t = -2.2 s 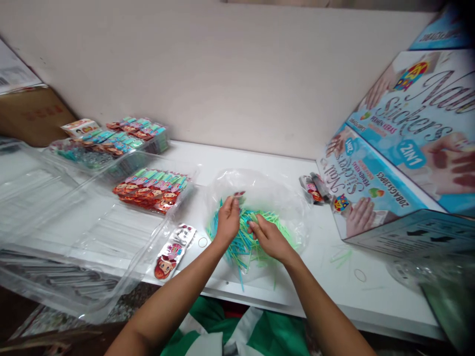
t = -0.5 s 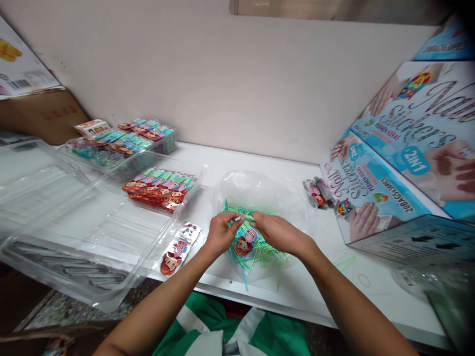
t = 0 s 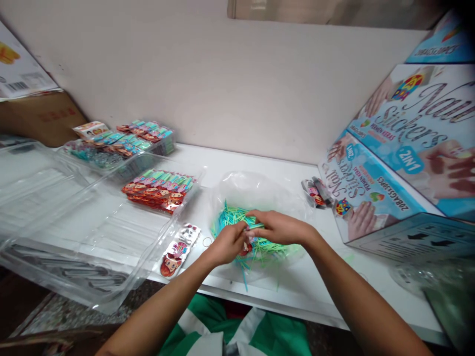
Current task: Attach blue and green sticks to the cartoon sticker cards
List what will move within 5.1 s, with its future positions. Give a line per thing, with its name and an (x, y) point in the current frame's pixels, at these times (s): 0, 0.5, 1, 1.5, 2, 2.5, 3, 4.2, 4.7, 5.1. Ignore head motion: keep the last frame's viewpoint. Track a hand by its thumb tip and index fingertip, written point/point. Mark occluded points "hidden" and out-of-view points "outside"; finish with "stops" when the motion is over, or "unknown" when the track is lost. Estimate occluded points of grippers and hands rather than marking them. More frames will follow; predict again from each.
cartoon girl sticker card: (246, 243) (235, 261) (237, 261) (237, 267) (238, 272) (238, 272) (238, 264) (141, 180) (137, 188) hidden
small bunch of green and blue sticks: (250, 229) (244, 228) (249, 237) (247, 237) (249, 242) (249, 244) (246, 239) (144, 169) (142, 177) hidden
left hand: (252, 235)/(253, 238) (247, 231)/(247, 236) (249, 233)/(249, 240) (250, 236)/(251, 242) (251, 239)/(253, 244) (250, 240)/(253, 244) (249, 238)/(251, 240) (152, 175)/(146, 165) (139, 181)/(138, 179) (145, 171)/(143, 168)
right hand: (253, 233)/(246, 223) (250, 224)/(253, 232) (251, 225)/(248, 224) (253, 226)/(249, 222) (254, 224)/(252, 229) (255, 231)/(253, 233) (249, 229)/(248, 225) (260, 221)/(260, 207) (258, 222)/(256, 215) (254, 227)/(251, 221)

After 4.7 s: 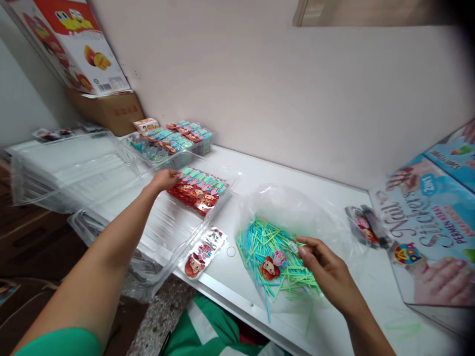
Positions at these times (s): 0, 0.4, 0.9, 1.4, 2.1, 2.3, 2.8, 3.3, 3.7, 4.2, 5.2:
cartoon girl sticker card: (275, 264) (275, 264) (275, 264) (275, 264) (267, 250) (261, 249) (262, 254) (265, 235) (281, 211) (271, 228) (268, 240)
small bunch of green and blue sticks: hidden hidden hidden hidden hidden hidden hidden (302, 242) (299, 241) (319, 241) (309, 241)
left hand: (180, 177)/(179, 175) (188, 170)/(186, 166) (233, 254)/(230, 239) (271, 265)/(271, 258) (289, 245)/(286, 246) (278, 247)/(275, 246) (280, 247)/(277, 246) (285, 232)/(281, 232) (299, 220)/(295, 224) (290, 223)/(284, 219) (280, 227)/(277, 227)
right hand: (302, 251)/(297, 241) (296, 256)/(291, 247) (304, 267)/(298, 258) (306, 248)/(315, 236) (311, 252)/(305, 253) (300, 262)/(300, 265) (298, 255)/(300, 257) (305, 246)/(304, 248) (309, 249)/(301, 248) (317, 237)/(309, 237) (304, 243)/(296, 240)

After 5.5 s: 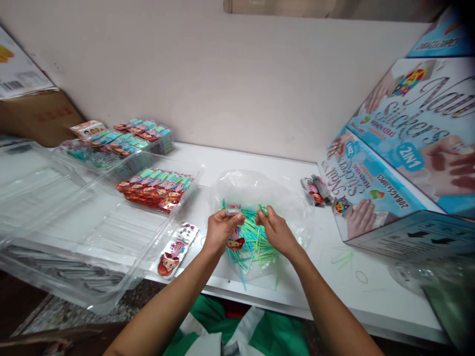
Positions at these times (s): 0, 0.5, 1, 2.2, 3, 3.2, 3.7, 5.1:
cartoon girl sticker card: (234, 227) (235, 225) hidden (240, 265) (239, 274) (239, 274) (239, 278) (238, 278)
small bunch of green and blue sticks: (263, 210) (251, 219) (250, 227) (246, 237) (245, 244) (245, 244) (247, 248) (250, 250)
left hand: (244, 215)/(241, 216) (241, 223)/(239, 225) (245, 232)/(249, 230) (249, 237)/(251, 245) (250, 242)/(254, 252) (249, 242)/(253, 251) (250, 245)/(257, 255) (252, 248)/(258, 258)
right hand: (260, 214)/(259, 219) (256, 227)/(261, 231) (259, 236)/(246, 222) (254, 227)/(249, 229) (251, 229)/(250, 233) (253, 231)/(254, 235) (251, 226)/(250, 231) (252, 228)/(249, 230)

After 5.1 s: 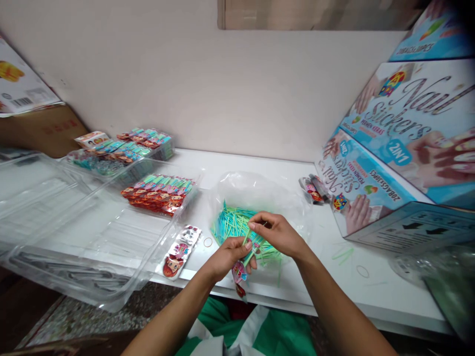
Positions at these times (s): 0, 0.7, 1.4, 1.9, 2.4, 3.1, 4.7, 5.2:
cartoon girl sticker card: (240, 271) (235, 226) (232, 227) (138, 184) hidden hidden hidden hidden
cartoon girl sticker card: hidden hidden hidden (180, 249) (180, 249) (180, 249) (181, 248) (211, 232)
small bunch of green and blue sticks: (251, 245) (233, 223) (235, 227) (142, 171) hidden hidden hidden hidden
left hand: (253, 243)/(259, 253) (236, 227)/(242, 223) (238, 237)/(240, 224) (145, 177)/(140, 171) unknown
right hand: (252, 224)/(249, 226) (264, 211)/(262, 211) (246, 220)/(244, 222) (256, 217)/(256, 219) (261, 208)/(256, 207) (262, 230)/(269, 239) (255, 209)/(256, 216) (260, 204)/(257, 208)

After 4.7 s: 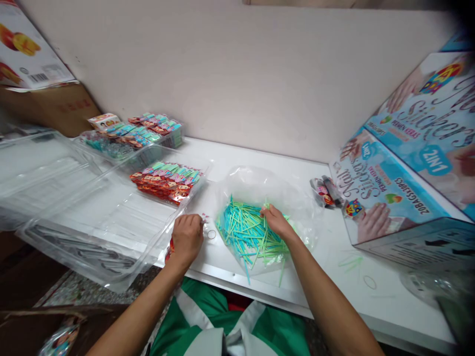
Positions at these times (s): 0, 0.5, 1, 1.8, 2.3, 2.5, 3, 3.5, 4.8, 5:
cartoon girl sticker card: (186, 238) (217, 226) (231, 214) (240, 256) (238, 234) (238, 229) (239, 232) (249, 241) (235, 274) (238, 274)
small bunch of green sticks: (266, 210) (267, 212) (252, 221) (257, 215) (253, 224) (252, 226) (251, 228) (250, 235) (247, 238) (249, 243)
left hand: (203, 223)/(203, 223) (225, 222)/(224, 221) (232, 209)/(232, 213) (252, 227)/(254, 226) unknown
right hand: (263, 207)/(263, 214) (270, 202)/(267, 206) (247, 227)/(247, 235) (255, 219)/(261, 226) (256, 232)/(263, 236) (255, 235)/(262, 239) (254, 237)/(261, 241) (260, 242)/(245, 223) (255, 230)/(250, 232) (258, 232)/(256, 234)

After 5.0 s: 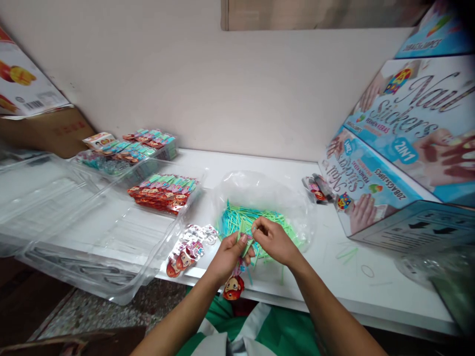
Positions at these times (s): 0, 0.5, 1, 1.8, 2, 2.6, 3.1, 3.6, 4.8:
cartoon girl sticker card: (237, 272) (237, 274) (236, 275) (236, 276) (236, 275) (234, 248) (232, 235) (182, 188) hidden
cartoon girl sticker card: hidden hidden hidden hidden hidden hidden (188, 247) (188, 247) (218, 252)
small bunch of green sticks: (246, 242) (246, 242) (247, 244) (249, 247) (249, 246) (239, 235) (233, 227) (188, 177) hidden
left hand: (249, 236)/(251, 245) (251, 238)/(252, 246) (251, 240)/(254, 249) (251, 242)/(255, 251) (251, 240)/(254, 249) (240, 236)/(245, 224) (235, 236)/(239, 232) (188, 180)/(180, 173) (221, 235)/(225, 233)
right hand: (254, 231)/(252, 233) (253, 231)/(252, 233) (250, 231)/(249, 233) (251, 230)/(251, 234) (253, 231)/(252, 233) (252, 229)/(253, 207) (255, 219)/(256, 198) (273, 214)/(273, 203) (243, 244)/(242, 240)

